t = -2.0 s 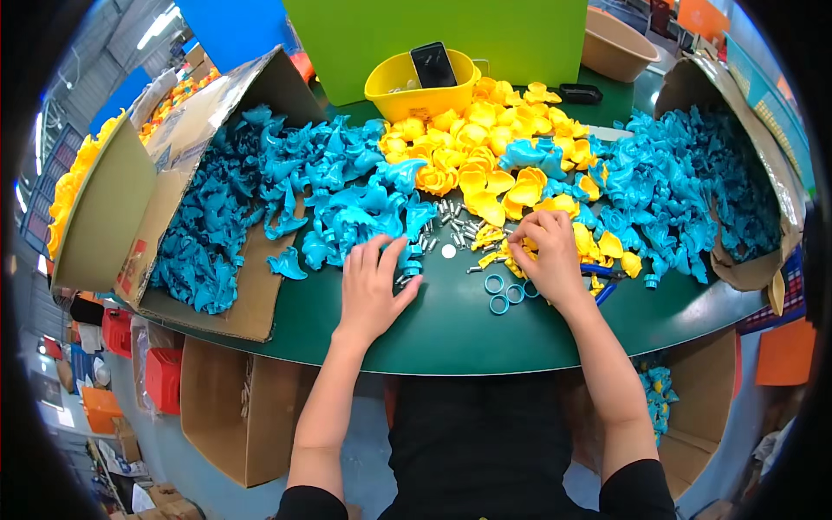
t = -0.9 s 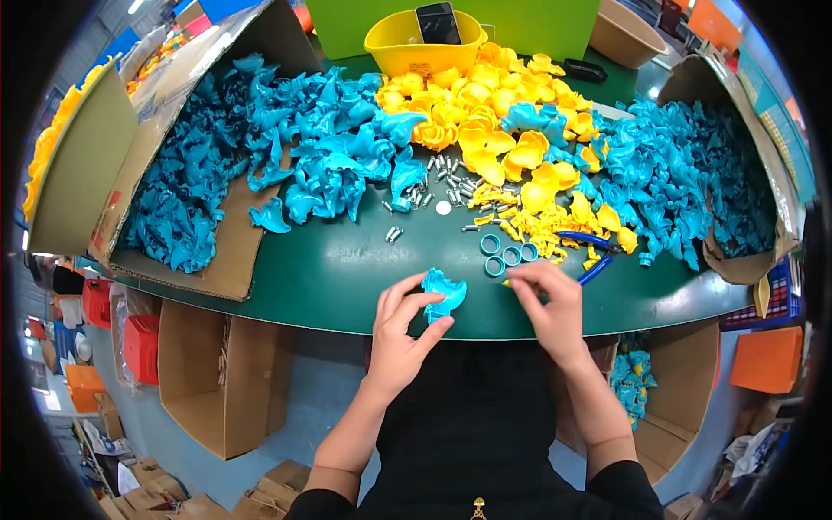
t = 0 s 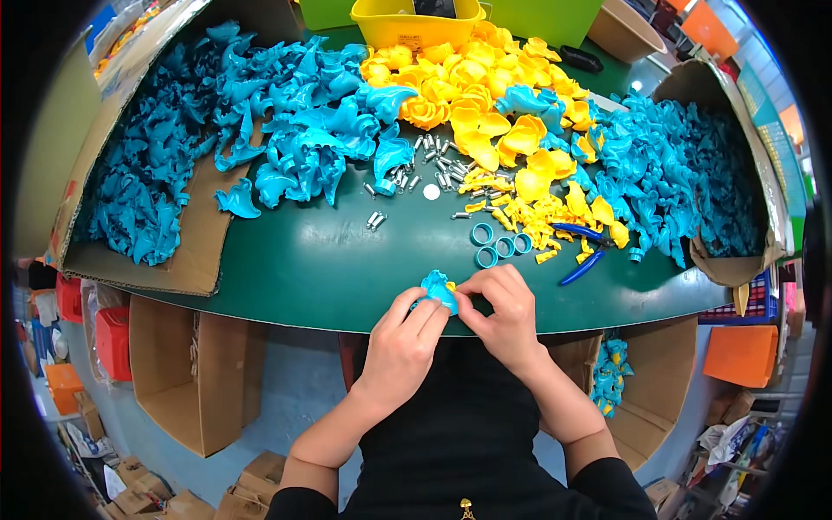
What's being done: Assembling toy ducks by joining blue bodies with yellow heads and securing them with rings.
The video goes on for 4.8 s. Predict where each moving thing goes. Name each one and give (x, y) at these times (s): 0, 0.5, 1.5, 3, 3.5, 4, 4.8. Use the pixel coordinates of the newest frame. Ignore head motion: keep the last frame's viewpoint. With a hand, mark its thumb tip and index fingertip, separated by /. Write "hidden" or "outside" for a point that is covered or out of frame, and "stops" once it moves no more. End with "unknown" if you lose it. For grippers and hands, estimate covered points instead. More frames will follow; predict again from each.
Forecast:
blue toy body half: (438, 290) (438, 291) (426, 296) (420, 295) (420, 296) (423, 287) (413, 279)
small yellow toy insert: (451, 286) (451, 285) (446, 305) (439, 306) (439, 304) (447, 303) (439, 307)
curved yellow toy shell: hidden hidden hidden hidden (488, 155) (453, 223) (426, 270)
left hand: (436, 321)/(444, 308) (434, 325)/(443, 309) (434, 327)/(426, 314) (429, 326)/(418, 318) (431, 318)/(423, 305) (425, 311)/(435, 301) (423, 311)/(431, 292)
right hand: (463, 295)/(466, 290) (463, 296)/(465, 288) (458, 293)/(460, 285) (446, 286)/(445, 271) (474, 163)/(494, 140) (471, 216)/(477, 212) (440, 276)/(449, 268)

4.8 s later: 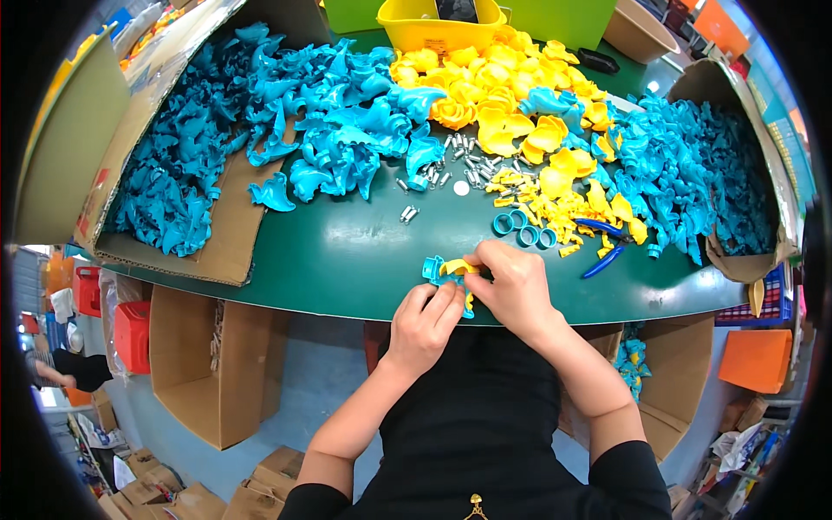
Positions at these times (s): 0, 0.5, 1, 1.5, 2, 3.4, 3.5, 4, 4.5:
blue toy body half: (443, 276) (450, 284) (443, 275) (446, 278) (444, 276) (496, 293) (500, 289) (511, 296) (512, 301)
small yellow toy insert: (468, 303) (474, 307) (469, 300) (474, 305) (472, 305) (493, 269) (492, 269) (505, 289) (512, 293)
small metal pin: hidden hidden hidden hidden hidden (467, 269) (468, 278) (493, 313) (500, 316)
curved yellow toy shell: (456, 266) (461, 278) (456, 265) (461, 271) (457, 269) (477, 304) (487, 308) (512, 324) (529, 296)
matching blue toy body half: hidden hidden hidden hidden hidden (553, 277) (543, 283) (541, 304) (531, 304)
left hand: (452, 306)/(460, 288) (457, 317)/(464, 300) (451, 308)/(458, 293) (456, 309)/(463, 297) (456, 305)/(462, 294) (466, 297)/(489, 256) (480, 307)/(493, 252) (513, 340)/(505, 256) (516, 344)/(510, 259)
right hand: (469, 273)/(478, 264) (470, 283)/(479, 279) (468, 271)/(476, 264) (477, 274)/(482, 268) (473, 272)/(479, 271) (536, 308)/(555, 237) (526, 315)/(546, 251) (533, 330)/(547, 277) (524, 330)/(537, 279)

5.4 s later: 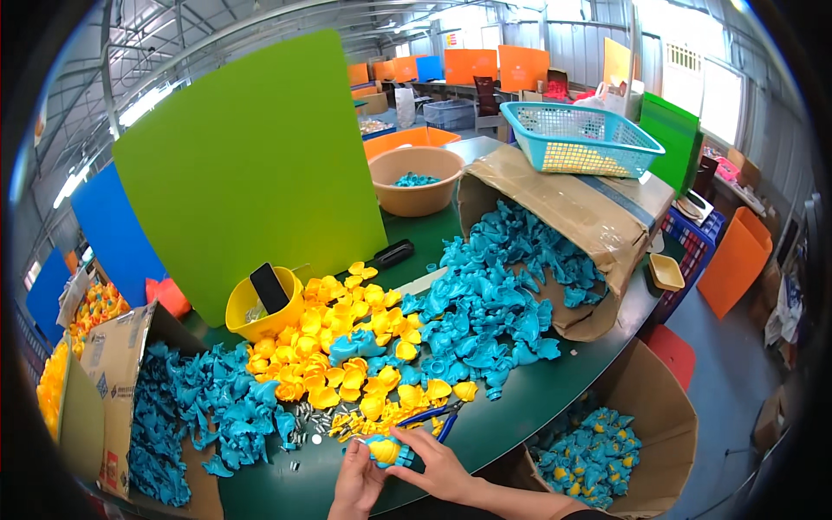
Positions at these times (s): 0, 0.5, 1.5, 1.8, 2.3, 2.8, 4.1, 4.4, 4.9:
blue toy body half: (373, 451) (384, 422) (482, 446) (507, 449) (512, 449) (499, 440) (381, 503) (396, 432) (392, 437)
small yellow toy insert: hidden hidden hidden hidden hidden hidden (372, 502) (399, 423) (390, 431)
small metal pin: hidden hidden hidden hidden hidden hidden (388, 495) (411, 421) (405, 430)
curved yellow toy shell: (383, 450) (396, 418) hidden hidden (525, 448) (516, 439) (396, 494) hidden hidden
matching blue toy body half: (399, 456) (410, 424) (492, 443) (513, 446) (514, 444) (504, 436) (381, 492) (395, 438) (392, 443)
tan plastic basin: (415, 181) (415, 181) (429, 187) (441, 191) (433, 194) stops
left hand: (361, 445)/(371, 433) (395, 431)/(383, 407) (494, 471)/(499, 451) (511, 465)/(511, 438) (515, 461)/(518, 433) (507, 456)/(509, 428) (379, 513)/(365, 495) (376, 476)/(356, 456) (358, 462)/(345, 451)
right hand: (391, 466)/(391, 429) (408, 433)/(403, 403) (435, 204)/(438, 193) (438, 204)/(443, 190) (411, 214)/(419, 204) (434, 282)/(439, 260) outside/(381, 487) (394, 453)/(399, 419) (392, 456)/(392, 428)

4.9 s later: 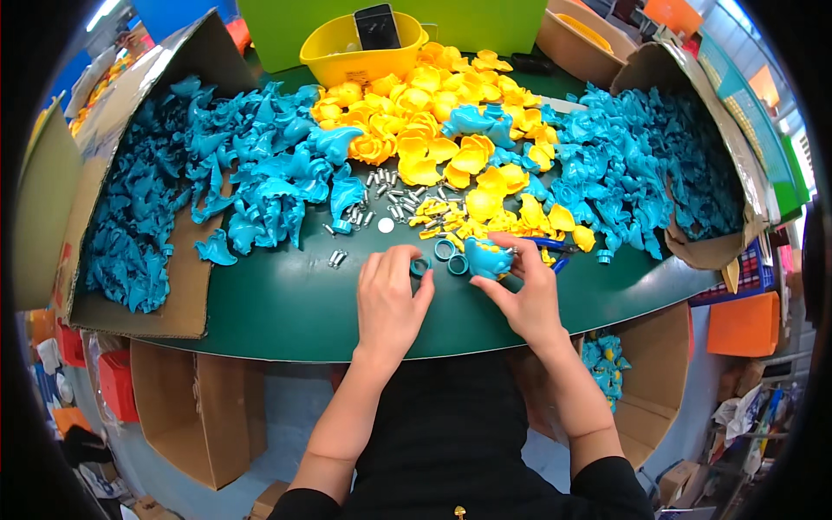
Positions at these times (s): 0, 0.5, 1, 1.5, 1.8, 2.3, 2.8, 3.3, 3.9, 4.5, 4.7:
blue toy body half: (489, 255) (516, 257) hidden hidden hidden hidden hidden hidden hidden hidden hidden
small yellow toy insert: (489, 246) (515, 247) hidden hidden hidden hidden hidden hidden hidden hidden hidden
matching blue toy body half: (485, 263) (511, 264) hidden hidden hidden hidden hidden hidden hidden hidden hidden
tan plastic basin: (584, 42) (584, 42) (584, 42) (597, 49) (593, 53) (593, 40) outside hidden (488, 69) (472, 43) (434, 10)
yellow mesh basket of small parts: (585, 32) (585, 32) (585, 32) (585, 32) (585, 32) (592, 32) outside hidden (478, 102) (561, 9) (665, 34)
scoop of blue plastic rings: hidden hidden hidden hidden hidden hidden hidden hidden hidden (450, 102) (430, 59)
left hand: (424, 276)/(417, 255) (437, 295)/(416, 244) (443, 319)/(414, 266) (440, 330)/(398, 285) (426, 341)/(394, 295) (441, 334)/(397, 284) (445, 328)/(404, 271) (415, 269)/(388, 221) (411, 183)/(417, 158) (392, 141)/(393, 125) (367, 114)/(360, 91)
right hand: (475, 281)/(495, 243) (508, 278)/(536, 242) (651, 313)/(659, 304) (583, 57)/(588, 58) (572, 62)/(576, 62) (574, 64)/(577, 55) outside (717, 26)/(705, 9) (561, 240)/(555, 209) (627, 50)/(619, 63) (712, 86)/(701, 92)

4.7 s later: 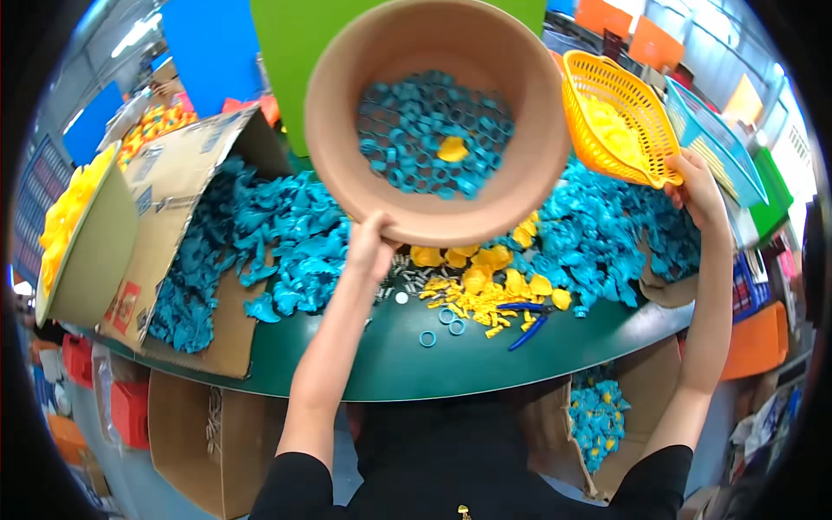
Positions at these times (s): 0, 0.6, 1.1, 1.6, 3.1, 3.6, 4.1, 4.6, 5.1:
tan plastic basin: (438, 122) (433, 104) (484, 111) (442, 125) (471, 125) (473, 119) (467, 120) (441, 202) (426, 304)
yellow mesh basket of small parts: (620, 120) (614, 173) (632, 180) (612, 195) stops
scoop of blue plastic rings: (435, 166) (426, 148) (470, 155) (437, 180) (449, 209) (449, 257) (452, 263) hidden hidden
blue plastic ring: hidden hidden hidden hidden hidden hidden hidden (393, 205) (400, 281)
handful of blue plastic rings: hidden hidden hidden hidden hidden hidden hidden (389, 234) (379, 323)
left hand: (389, 213)/(382, 192) (373, 189)/(369, 171) (424, 168)/(419, 153) (360, 192)/(357, 171) (389, 184)/(387, 167) (397, 176)/(395, 163) (399, 182)/(400, 170) (361, 261)/(374, 242) (363, 371)/(380, 339)
right hand: (665, 153)/(656, 160) (641, 199)/(632, 206) (665, 210)/(656, 220) (642, 192)/(647, 190) (442, 228)/(453, 211) (445, 271)/(447, 254) (480, 270)/(477, 258) (538, 270)/(528, 262) (435, 290)/(418, 290)

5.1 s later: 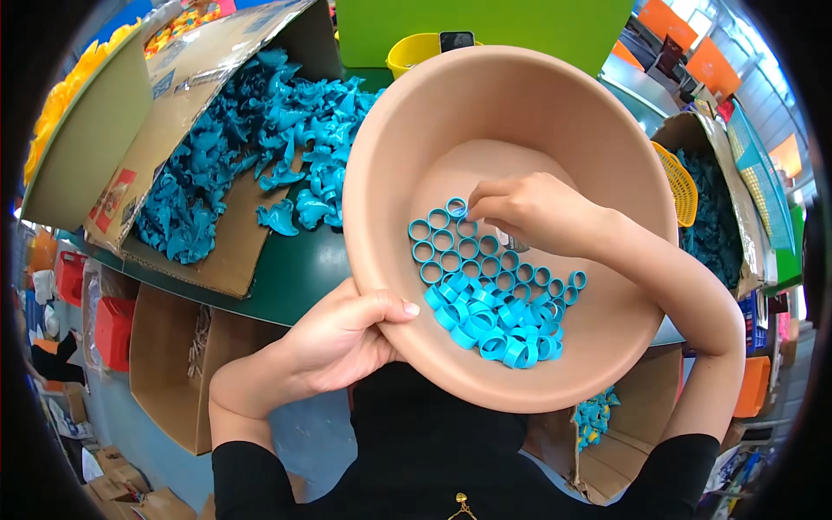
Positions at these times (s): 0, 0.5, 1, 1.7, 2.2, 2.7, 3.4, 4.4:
tan plastic basin: (510, 229) (507, 257) (499, 263) (495, 266) (496, 272) (497, 270) (480, 248) (472, 234)
blue plastic ring: (456, 207) (486, 183) (473, 194) (471, 196) (471, 202) (473, 201) (450, 183) (426, 177)
handful of blue plastic rings: (441, 244) (440, 269) (429, 268) (427, 272) (427, 273) (427, 265) (564, 132) hidden
left hand: (414, 301)/(431, 266) (411, 326)/(430, 291) (402, 335)/(417, 299) (397, 337)/(414, 298) (398, 339)/(414, 303) (397, 335)/(414, 298) (346, 328)/(371, 285) (320, 342)/(336, 283)
right hand: (494, 225)/(476, 221) (499, 193)/(487, 184) (469, 280)/(443, 282) (460, 285)/(430, 293) (459, 290)/(431, 296) (466, 277)/(436, 284) (616, 178)/(590, 161) (560, 366)/(551, 360)

